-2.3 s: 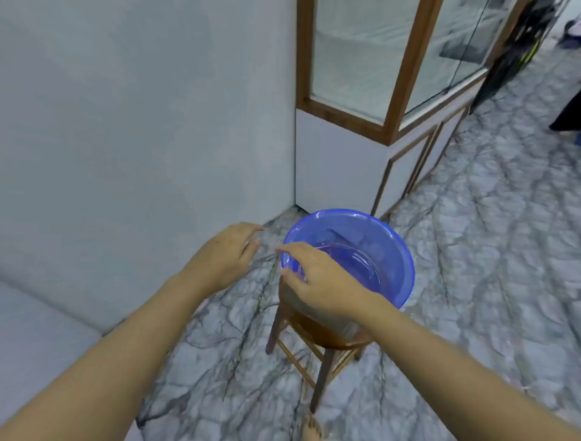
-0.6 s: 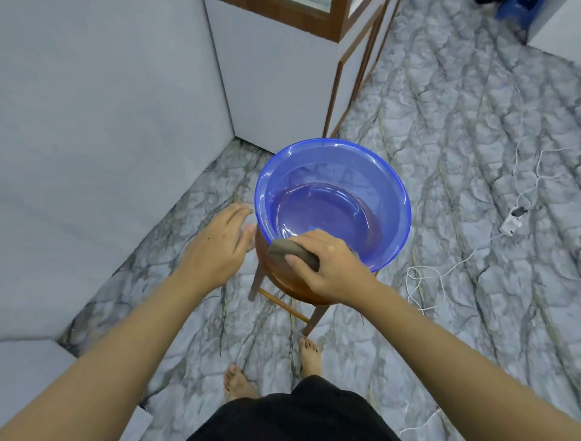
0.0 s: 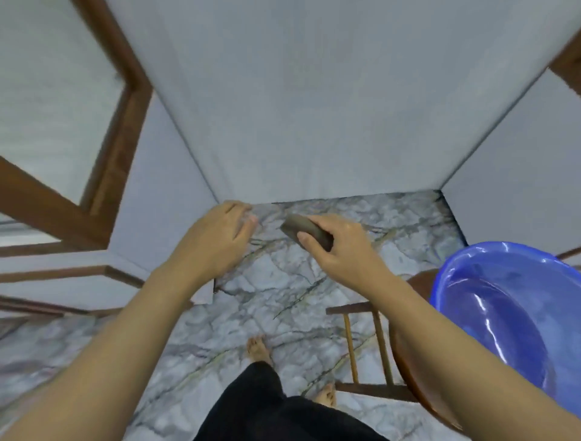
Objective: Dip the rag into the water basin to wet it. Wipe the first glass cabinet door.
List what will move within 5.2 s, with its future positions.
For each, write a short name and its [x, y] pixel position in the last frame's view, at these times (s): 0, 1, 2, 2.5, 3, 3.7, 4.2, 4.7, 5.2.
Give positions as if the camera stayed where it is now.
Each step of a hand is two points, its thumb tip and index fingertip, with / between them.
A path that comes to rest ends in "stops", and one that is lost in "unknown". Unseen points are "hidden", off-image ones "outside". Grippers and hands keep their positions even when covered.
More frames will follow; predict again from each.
dark gray-brown rag: [306, 231] outside hidden hidden outside hidden outside outside hidden
right hand: [302, 233]/[298, 224] outside unknown

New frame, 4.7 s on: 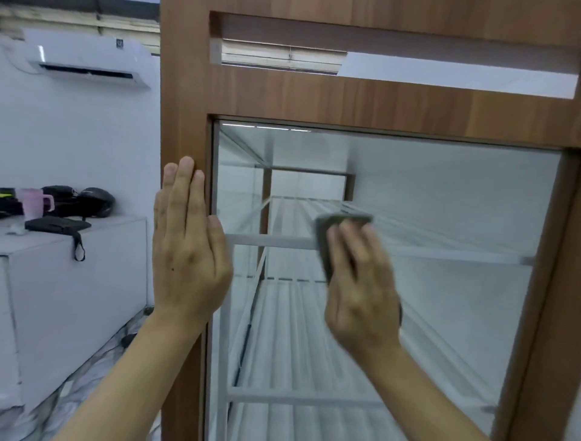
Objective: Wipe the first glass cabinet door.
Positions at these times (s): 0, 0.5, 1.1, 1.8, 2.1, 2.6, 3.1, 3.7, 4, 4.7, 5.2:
dark gray-brown rag: [345, 246] [409, 193] [334, 243] [381, 180] [390, 183] [351, 212] [375, 206] [344, 237] [351, 220] [446, 182] [413, 241]
left hand: [204, 214]/[190, 171] [271, 212]/[265, 168] [277, 215]/[265, 169] [279, 215]/[263, 169] [280, 216]/[265, 170] [279, 214]/[263, 170] [279, 216]/[264, 170] [278, 214]/[262, 170] [277, 213]/[261, 170] [342, 217]/[337, 171] [343, 218]/[338, 172]
right hand: [343, 264]/[342, 223] [405, 206]/[414, 172] [334, 266]/[326, 225] [370, 201]/[383, 161] [377, 202]/[389, 160] [342, 237]/[341, 192] [353, 222]/[362, 183] [329, 262]/[330, 222] [340, 248]/[341, 207] [416, 205]/[430, 163] [404, 267]/[400, 227]

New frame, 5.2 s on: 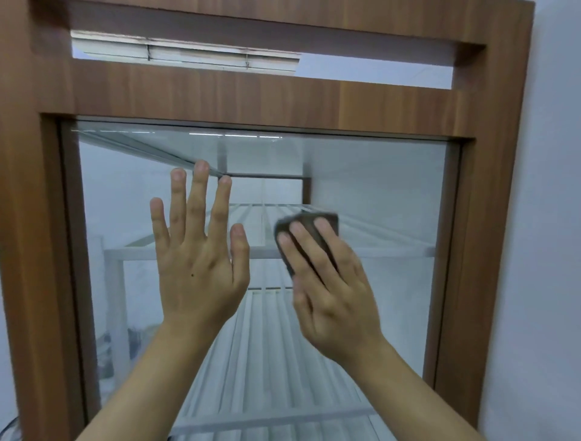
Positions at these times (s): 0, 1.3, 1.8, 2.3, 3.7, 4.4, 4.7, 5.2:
dark gray-brown rag: [307, 242] [398, 205] [428, 172] [372, 216] [321, 173] [158, 160] [351, 181] [411, 188]
left hand: [230, 222]/[217, 173] [232, 224]/[217, 174] [293, 242]/[279, 195] [293, 244]/[280, 195] [203, 233]/[184, 189] [160, 248]/[137, 205] [235, 238]/[221, 193] [307, 283]/[295, 239]
right hand: [301, 269]/[292, 228] [380, 215]/[390, 178] [404, 187]/[420, 151] [354, 246]/[358, 203] [321, 200]/[302, 162] [179, 188]/[143, 151] [339, 204]/[342, 161] [387, 211]/[399, 171]

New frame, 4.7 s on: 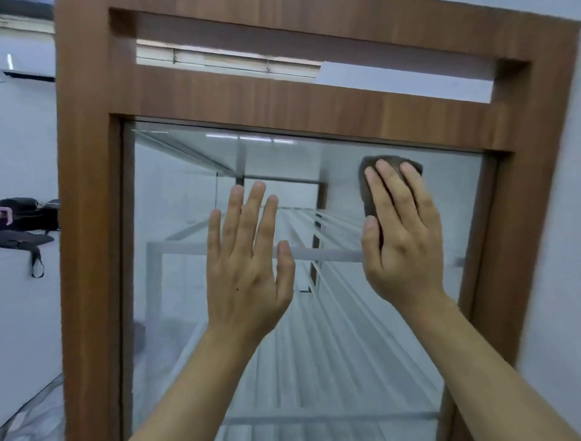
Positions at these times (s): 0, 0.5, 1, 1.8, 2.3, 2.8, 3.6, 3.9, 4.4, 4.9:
dark gray-brown rag: [390, 189] [450, 199] [405, 292] [429, 284] [383, 326] [347, 372] [291, 308] [359, 297] [338, 283] [289, 288]
left hand: [276, 238]/[265, 194] [341, 285]/[332, 242] [338, 285]/[328, 244] [313, 338]/[305, 298] [312, 338]/[304, 298] [284, 346]/[284, 307] [216, 340]/[207, 300] [216, 340]/[207, 300] [214, 340]/[206, 299] [184, 340]/[162, 298]
right hand: [377, 211]/[382, 169] [424, 219]/[437, 181] [388, 317]/[394, 276] [409, 303]/[420, 266] [368, 349]/[372, 309] [338, 394]/[337, 352] [273, 338]/[279, 295] [346, 312]/[363, 279] [321, 298]/[337, 262] [271, 308]/[286, 270]

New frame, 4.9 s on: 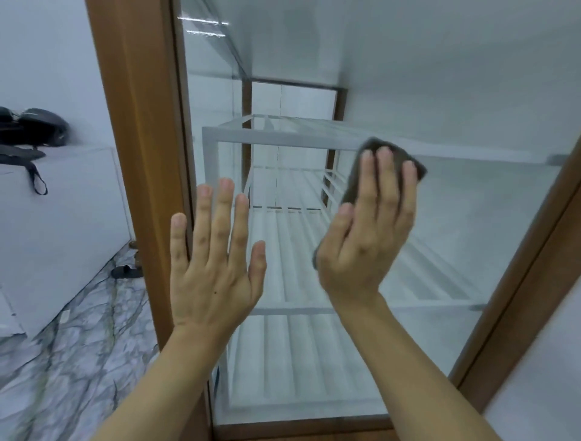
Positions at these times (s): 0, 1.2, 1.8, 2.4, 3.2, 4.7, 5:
dark gray-brown rag: [379, 180] [347, 243] [303, 181] [276, 261] [233, 265] [239, 242] [240, 339]
left hand: [254, 237]/[233, 190] [226, 238]/[208, 189] [219, 232]/[196, 181] [191, 233]/[167, 185] [172, 234]/[163, 189] [178, 301]/[169, 266] [184, 336]/[178, 303]
right hand: [356, 202]/[373, 160] [327, 262]/[336, 219] [277, 213]/[289, 163] [261, 281]/[255, 238] [221, 285]/[212, 241] [223, 261]/[223, 217] [232, 356]/[223, 324]

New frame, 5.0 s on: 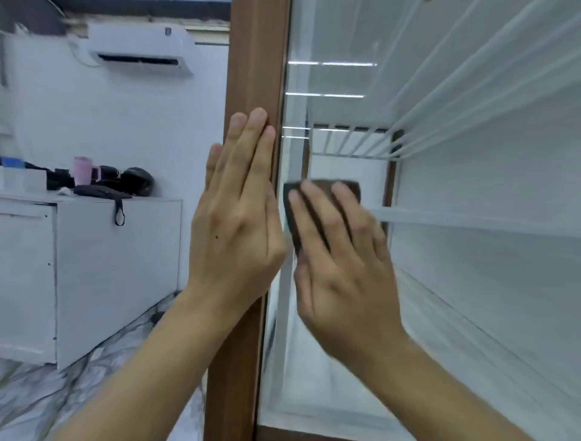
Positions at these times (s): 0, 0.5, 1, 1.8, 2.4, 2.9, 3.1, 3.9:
dark gray-brown rag: [321, 218] [306, 248] [329, 232] [414, 236] [326, 265] [369, 326] [516, 306] [460, 374]
left hand: [254, 185]/[256, 126] [249, 258]/[251, 193] [242, 253]/[249, 193] [249, 260]/[250, 192] [264, 252]/[249, 193] [304, 269]/[275, 209] [360, 291]/[344, 226] [366, 293]/[347, 227]
right hand: [307, 249]/[302, 190] [287, 264]/[299, 203] [307, 252]/[322, 191] [389, 239]/[412, 176] [310, 279]/[318, 220] [354, 349]/[357, 288] [501, 311]/[512, 246] [438, 388]/[440, 327]

